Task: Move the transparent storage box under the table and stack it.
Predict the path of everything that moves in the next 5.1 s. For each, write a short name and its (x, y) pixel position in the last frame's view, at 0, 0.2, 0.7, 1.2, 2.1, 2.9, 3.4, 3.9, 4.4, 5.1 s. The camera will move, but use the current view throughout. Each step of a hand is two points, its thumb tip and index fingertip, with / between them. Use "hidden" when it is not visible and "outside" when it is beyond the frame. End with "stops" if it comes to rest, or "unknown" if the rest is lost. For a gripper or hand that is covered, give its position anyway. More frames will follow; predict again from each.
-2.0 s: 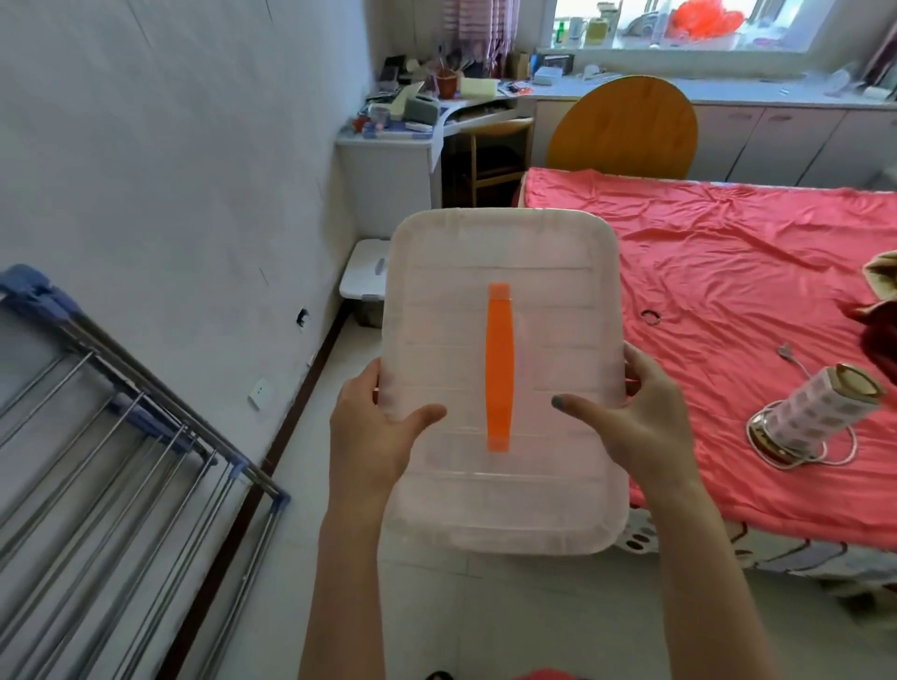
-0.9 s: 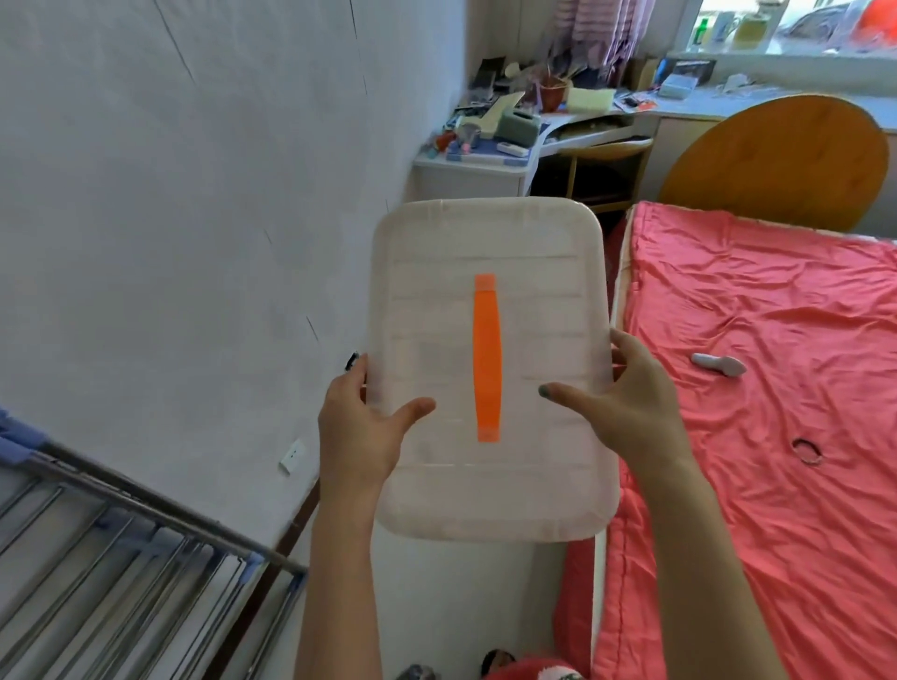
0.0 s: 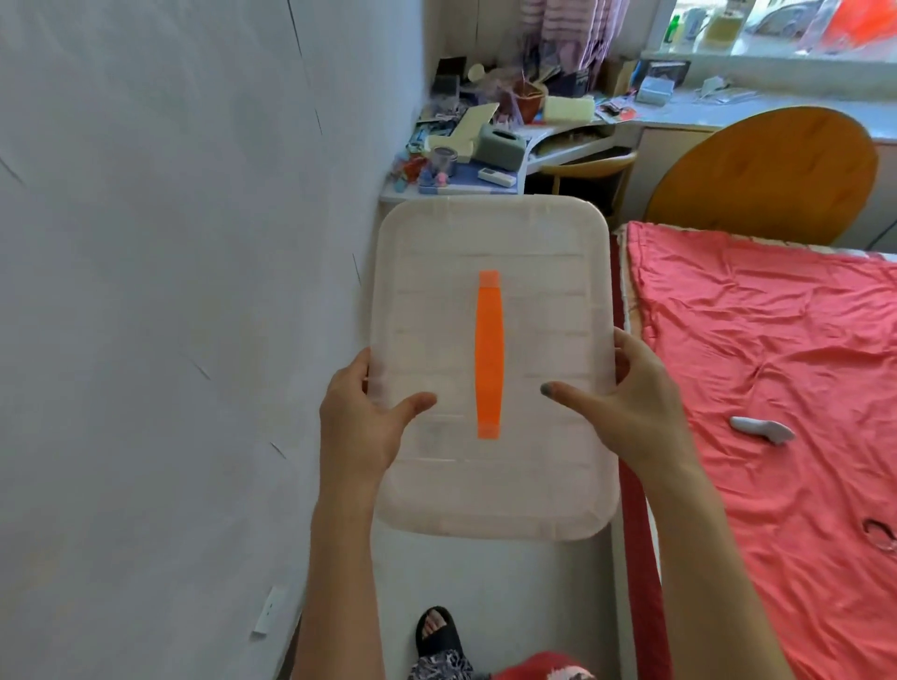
translucent storage box with orange handle: (489, 359) (463, 319) (436, 253) (452, 179) (426, 165) (421, 241) (424, 283) (423, 305) (420, 312) (416, 304)
left hand: (438, 391)/(393, 353) (415, 350)/(378, 315) (398, 279)/(370, 254) (422, 199)/(398, 185) (402, 182)/(383, 166) (401, 264)/(376, 259) (406, 302)/(388, 294) (407, 320)/(392, 314) (403, 326)/(390, 318) (401, 318)/(386, 313)
right hand: (542, 389)/(585, 329) (511, 346)/(555, 293) (476, 274)/(514, 237) (488, 197)/(516, 173) (454, 182)/(482, 171) (444, 252)/(462, 243) (445, 294)/(460, 289) (449, 317)/(459, 311) (449, 326)/(454, 322) (446, 317)/(450, 314)

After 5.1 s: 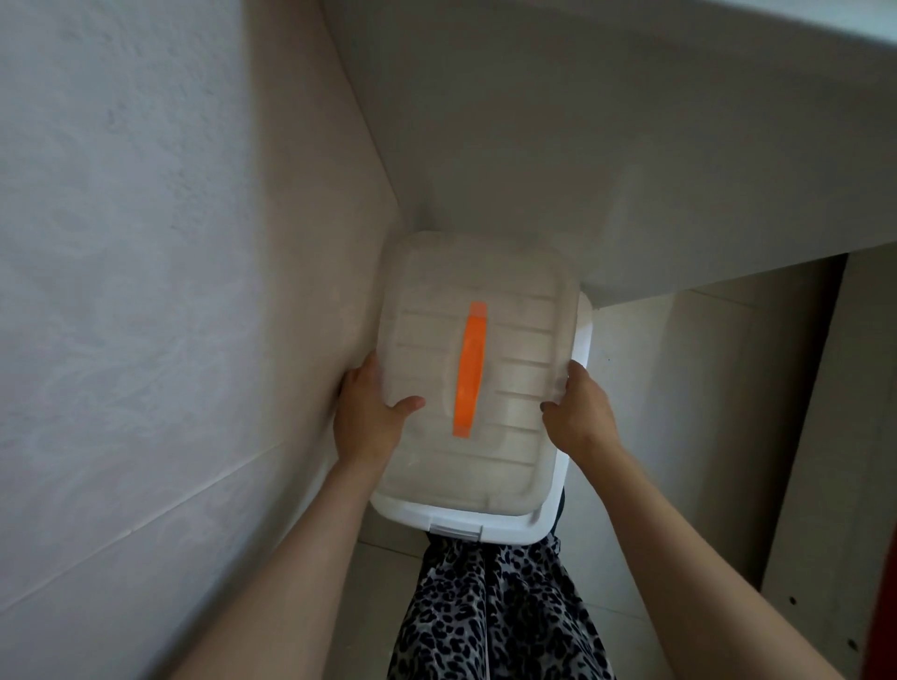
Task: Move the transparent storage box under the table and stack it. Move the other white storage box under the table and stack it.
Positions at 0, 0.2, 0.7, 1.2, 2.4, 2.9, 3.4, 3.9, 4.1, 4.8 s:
left hand: (426, 398)/(381, 356) (426, 397)/(380, 355) (424, 400)/(389, 369) (534, 463)/(481, 373) unknown
right hand: (552, 406)/(560, 376) (553, 406)/(558, 383) (567, 430)/(567, 390) (678, 476)/(691, 367) unknown

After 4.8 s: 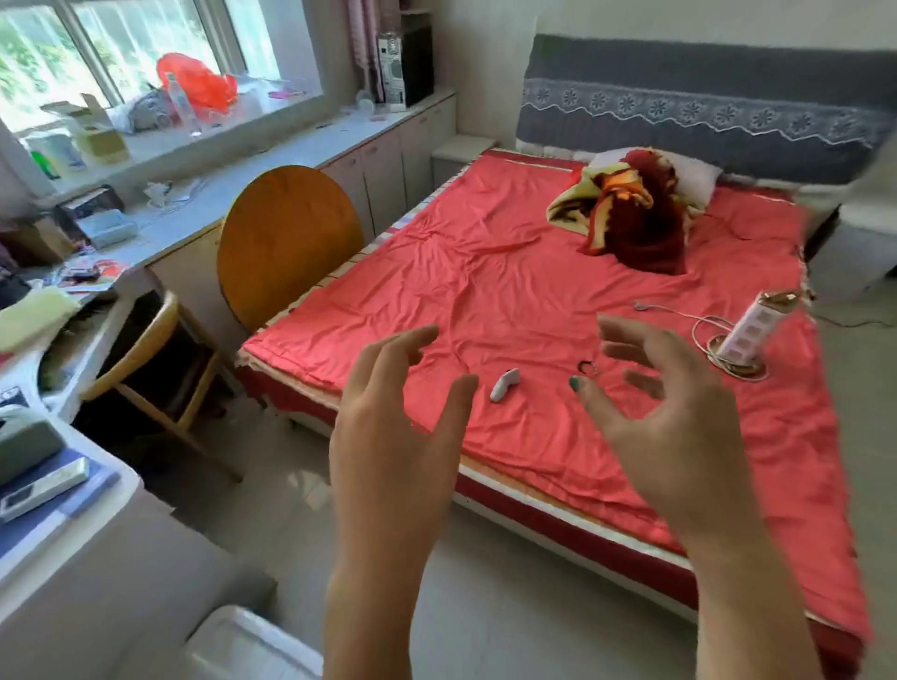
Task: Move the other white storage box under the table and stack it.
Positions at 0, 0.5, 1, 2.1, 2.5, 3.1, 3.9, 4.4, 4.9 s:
left hand: (480, 375)/(446, 326) outside outside outside outside outside outside outside outside
right hand: (574, 382)/(593, 320) outside outside outside outside outside outside outside outside

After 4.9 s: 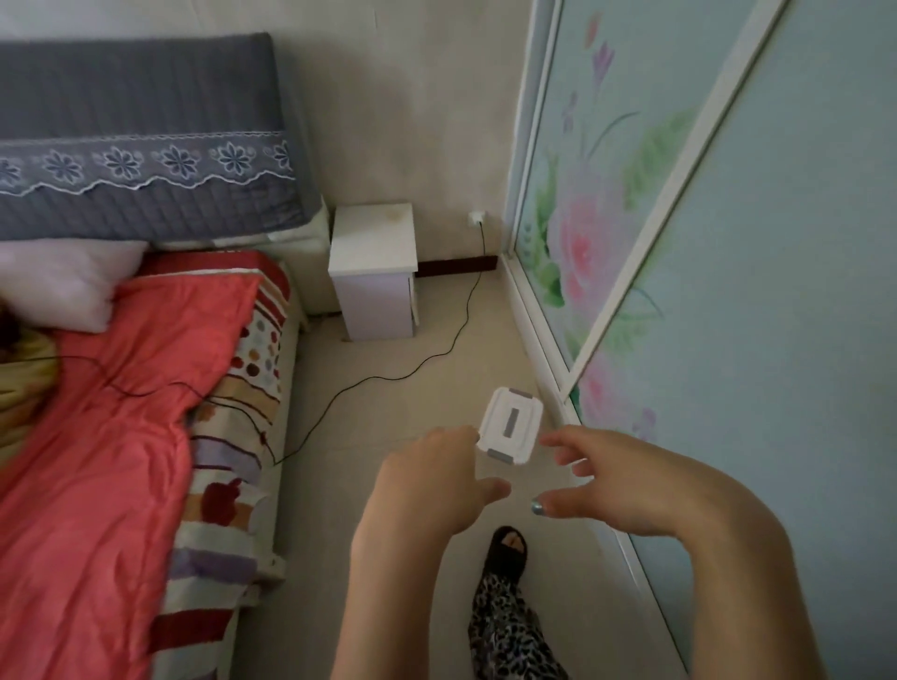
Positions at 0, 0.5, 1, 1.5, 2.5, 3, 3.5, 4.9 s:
white storage box with gray handle and latches: (510, 423) (510, 423) (510, 423) (510, 423) (510, 423) (510, 423) (510, 424) (527, 344)
left hand: (509, 472)/(481, 426) (529, 287)/(509, 263) (549, 266)/(538, 253) (532, 313)/(523, 308) (500, 389)/(496, 384) (498, 404)/(496, 399) (493, 419)/(480, 402) (499, 341)/(492, 328)
right hand: (527, 501)/(531, 424) (556, 282)/(559, 254) (572, 282)/(578, 266) (542, 325)/(550, 317) (532, 409)/(539, 396) (527, 423)/(537, 410) (517, 432)/(536, 428) (537, 353)/(559, 346)

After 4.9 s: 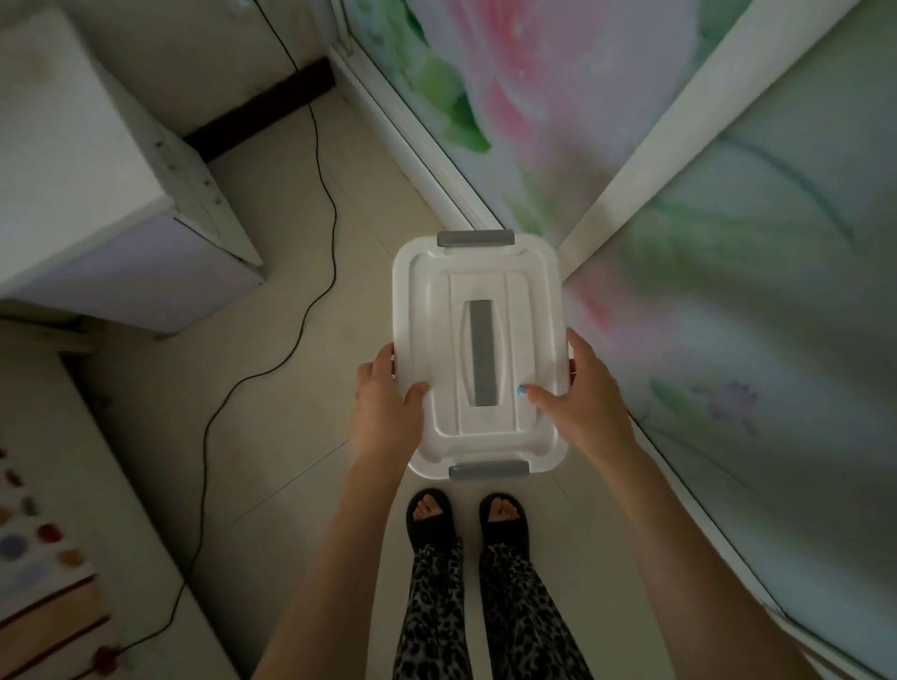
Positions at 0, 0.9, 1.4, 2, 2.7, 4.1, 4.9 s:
white storage box with gray handle and latches: (482, 353) (590, 251) hidden hidden hidden hidden hidden
left hand: (420, 379)/(390, 342) (319, 343)/(265, 225) unknown
right hand: (517, 386)/(550, 334) (794, 427)/outside unknown

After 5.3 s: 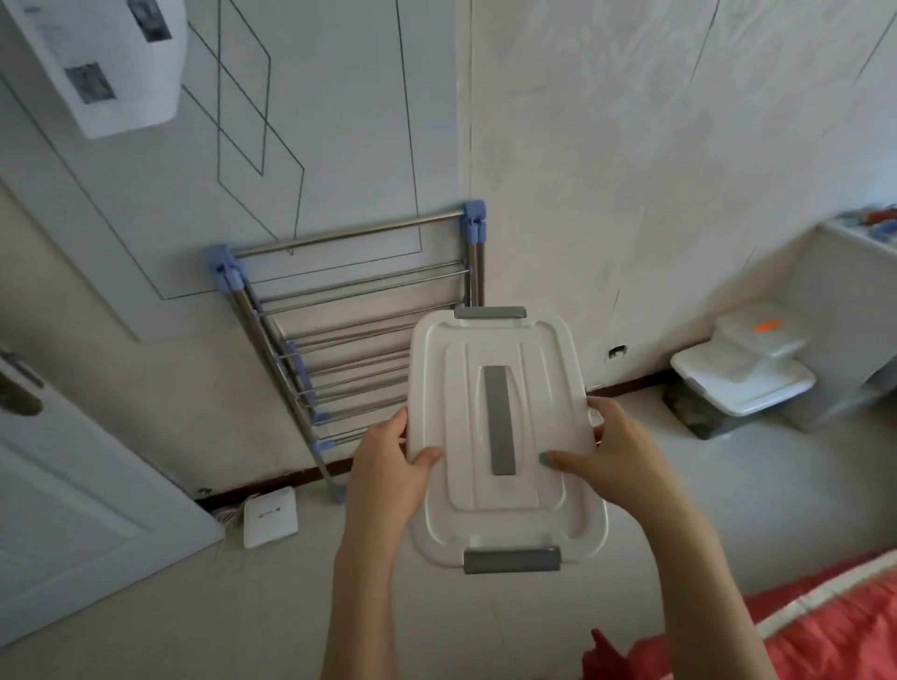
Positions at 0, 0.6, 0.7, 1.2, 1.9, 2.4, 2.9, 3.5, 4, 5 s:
white storage box with gray handle and latches: (500, 422) (616, 338) (635, 322) (700, 267) (838, 249) (872, 245) (866, 227) (841, 244) (808, 282) (789, 297)
left hand: (442, 443)/(422, 407) (570, 344)/(560, 320) (590, 324)/(585, 308) (659, 255)/(654, 243) (798, 237)/(788, 235) (835, 232)/(831, 228) (835, 215)/(831, 214) (812, 232)/(807, 228) (779, 275)/(771, 269) (761, 290)/(760, 282)
right hand: (539, 455)/(579, 401) (647, 365)/(686, 340) (661, 347)/(701, 327) (713, 289)/(764, 287) (855, 268)/outside (885, 261)/outside (877, 237)/outside (851, 253)/(887, 263) (820, 286)/(849, 295) (799, 301)/(823, 310)

